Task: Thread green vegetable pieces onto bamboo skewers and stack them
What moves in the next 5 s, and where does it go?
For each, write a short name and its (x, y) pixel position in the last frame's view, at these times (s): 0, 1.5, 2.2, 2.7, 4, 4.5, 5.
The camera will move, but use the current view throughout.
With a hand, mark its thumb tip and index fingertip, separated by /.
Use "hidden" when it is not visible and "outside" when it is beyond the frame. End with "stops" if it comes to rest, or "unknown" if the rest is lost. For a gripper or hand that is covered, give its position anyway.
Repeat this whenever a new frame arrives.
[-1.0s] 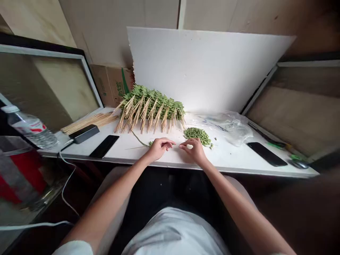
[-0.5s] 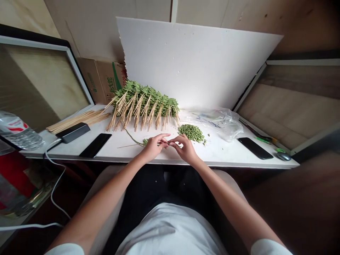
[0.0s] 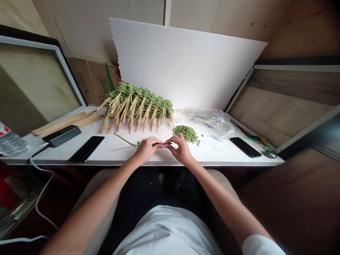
left hand: (162, 145)/(164, 145) (161, 144)/(162, 138) (161, 147)/(165, 151) (156, 140)/(163, 139) (158, 149)/(163, 154) (158, 139)/(162, 140) (162, 144)/(164, 138)
right hand: (163, 145)/(164, 145) (164, 146)/(162, 143) (164, 146)/(165, 149) (173, 140)/(172, 142) (163, 148)/(164, 150) (170, 142)/(171, 143) (165, 144)/(163, 143)

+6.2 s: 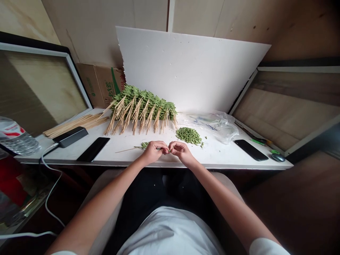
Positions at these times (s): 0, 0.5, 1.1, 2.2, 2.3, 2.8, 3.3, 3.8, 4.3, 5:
long green bean: (154, 148) (158, 149) (155, 144) (166, 141) (166, 143) (166, 149) (160, 144) (166, 145) (166, 145) (162, 146)
left hand: (166, 150)/(169, 154) (170, 151)/(169, 155) (158, 135)/(164, 135) (165, 143)/(166, 141) (165, 144)/(166, 143) (165, 147)/(168, 153) (159, 143)/(169, 142) (166, 146)/(170, 138) (167, 145)/(169, 147) (166, 144)/(169, 146)
right hand: (169, 150)/(170, 150) (171, 150)/(171, 152) (173, 144)/(174, 144) (172, 142)/(171, 141) (170, 143)/(170, 142) (172, 146)/(169, 152) (173, 144)/(174, 146) (169, 145)/(168, 145) (171, 144)/(169, 145) (173, 143)/(175, 146)

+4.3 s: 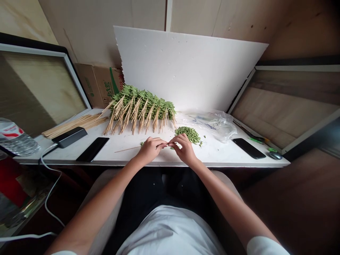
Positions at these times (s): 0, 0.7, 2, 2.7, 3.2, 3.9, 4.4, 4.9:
left hand: (166, 144)/(168, 146) (165, 144)/(168, 145) (163, 147)/(165, 143) (166, 146)/(167, 146) (165, 146)/(167, 149) (164, 145)/(167, 139) (165, 146)/(167, 149) (164, 143)/(167, 145)

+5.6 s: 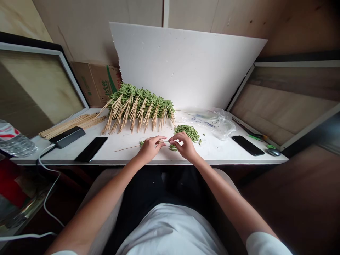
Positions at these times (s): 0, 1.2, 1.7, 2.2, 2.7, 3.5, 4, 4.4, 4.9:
bamboo skewer with green bean pieces: (134, 147) (134, 147) (134, 147) (136, 145) (147, 130) (157, 131) (156, 132) stops
short green bean piece: hidden (161, 142) (166, 139) (172, 133) (181, 130) (181, 130) (180, 132) (179, 132) (176, 134)
left hand: (165, 144)/(167, 139) (162, 136)/(162, 140) (166, 139)/(166, 138) (134, 145)/(133, 146) (141, 132)/(143, 133) (150, 135)/(151, 136) (149, 135)/(151, 136) stops
right hand: (169, 141)/(168, 141) (171, 144)/(171, 143) (167, 141)/(167, 139) (173, 137)/(172, 136) (182, 130)/(181, 130) (185, 128)/(183, 128) (185, 128)/(183, 129) (183, 130)/(181, 132) (181, 131)/(179, 133)

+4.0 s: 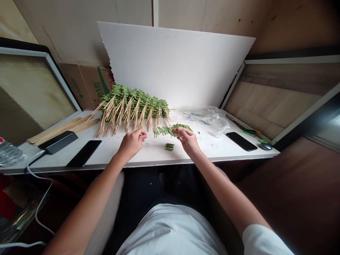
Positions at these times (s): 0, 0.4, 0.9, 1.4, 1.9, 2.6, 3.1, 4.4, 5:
short green bean piece: (174, 131) (173, 132) (170, 133) (170, 132) (167, 129) (166, 131) (166, 130) hidden hidden
short green bean piece: hidden hidden hidden hidden (170, 145) (170, 144) (170, 144) (177, 128) (176, 129)
right hand: (179, 128)/(177, 128) (177, 130)/(176, 131) (175, 131)/(174, 133) (172, 132)/(173, 133) (171, 137)/(171, 137) (172, 143)/(170, 145) (170, 144)/(169, 144) (179, 128)/(177, 128) (178, 128)/(177, 128)

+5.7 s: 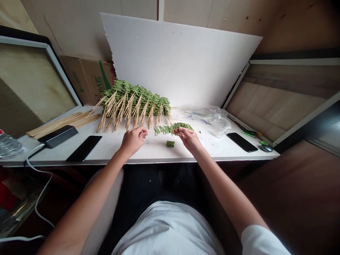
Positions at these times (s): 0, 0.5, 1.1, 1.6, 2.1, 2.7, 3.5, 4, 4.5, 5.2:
short green bean piece: (177, 130) (175, 131) (174, 132) (173, 132) (173, 130) (176, 129) (172, 125) hidden hidden hidden
short green bean piece: hidden hidden hidden hidden hidden hidden (170, 142) (172, 142) (181, 127) (180, 128)
right hand: (179, 127)/(179, 129) (177, 129)/(177, 131) (177, 129)/(178, 131) (176, 130)/(177, 132) (176, 129)/(176, 130) (180, 125)/(180, 127) (176, 129)/(173, 129) (172, 140)/(171, 142) (182, 126)/(181, 127) (182, 126)/(180, 126)

